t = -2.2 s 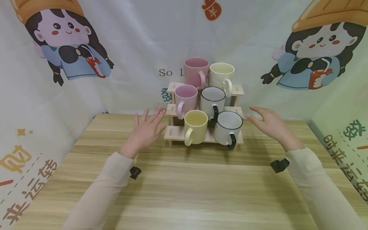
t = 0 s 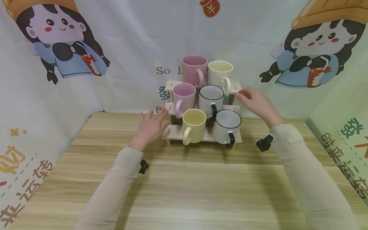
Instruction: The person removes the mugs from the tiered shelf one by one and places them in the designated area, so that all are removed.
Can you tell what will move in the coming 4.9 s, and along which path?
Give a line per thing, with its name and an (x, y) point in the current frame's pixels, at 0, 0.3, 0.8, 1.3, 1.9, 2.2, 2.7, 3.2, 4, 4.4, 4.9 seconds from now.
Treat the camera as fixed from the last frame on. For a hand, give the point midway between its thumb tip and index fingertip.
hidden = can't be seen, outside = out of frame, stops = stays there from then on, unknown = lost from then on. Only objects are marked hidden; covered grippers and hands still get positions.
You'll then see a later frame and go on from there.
cream embossed mug: (220, 73) (220, 73) (220, 73) (220, 73) (219, 73) (219, 73) (221, 74) (229, 75) (254, 77) (259, 85) (255, 99)
right hand: (229, 95) (227, 92) (227, 88) (221, 86) (220, 88) (220, 89) (223, 87) (232, 86) (254, 91) (258, 99) (253, 110)

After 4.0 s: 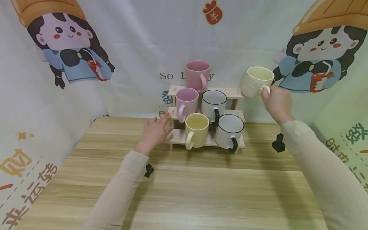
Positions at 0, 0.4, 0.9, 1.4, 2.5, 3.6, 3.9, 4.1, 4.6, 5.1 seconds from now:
cream embossed mug: (256, 82) (262, 90) (258, 103) (251, 114) (248, 118) stops
right hand: (256, 95) (260, 103) (255, 114) (249, 122) (245, 129) (249, 121) (246, 117) (245, 113) (235, 102) (226, 95)

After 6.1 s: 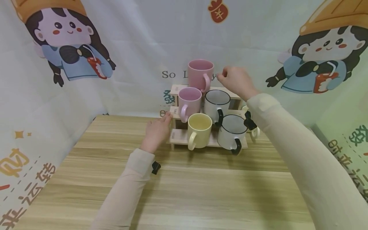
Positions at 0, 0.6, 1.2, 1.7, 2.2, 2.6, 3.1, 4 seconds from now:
dusty pink mug: (201, 74) (200, 73) (199, 73) (205, 65) (224, 61) (246, 63) (263, 73) (279, 85)
right hand: (214, 82) (201, 84) (200, 81) (205, 73) (223, 71) (243, 73) (260, 82) (275, 94)

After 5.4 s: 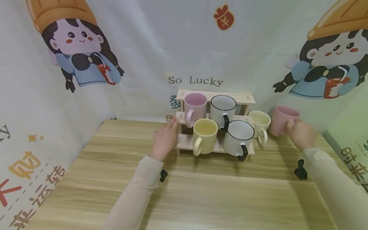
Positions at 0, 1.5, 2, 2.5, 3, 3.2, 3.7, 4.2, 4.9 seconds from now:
right hand: (279, 125) (279, 124) (269, 124) (259, 119) (248, 114) (246, 114) (238, 116) (225, 116) (219, 120)

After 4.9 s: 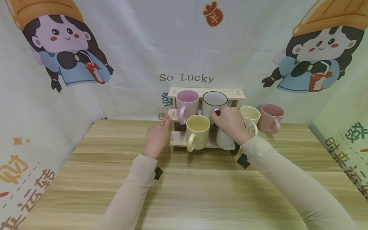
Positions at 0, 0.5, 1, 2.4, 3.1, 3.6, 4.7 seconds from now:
white mug with black rim and handle: (214, 105) (214, 105) (214, 105) (241, 96) (262, 107) (270, 117) (269, 130)
right hand: (211, 117) (211, 116) (211, 113) (239, 107) (258, 117) (265, 126) (263, 137)

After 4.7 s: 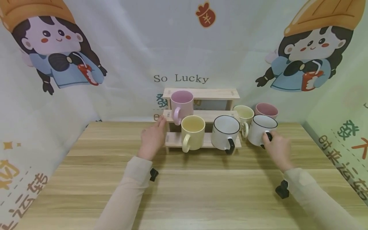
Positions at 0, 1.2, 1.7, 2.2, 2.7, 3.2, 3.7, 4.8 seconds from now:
white mug with black rim and handle: (262, 130) (255, 131) (254, 131) (250, 134) stops
right hand: (257, 136) (250, 138) (249, 137) (253, 131) (243, 126) (229, 120) (212, 116) (181, 112)

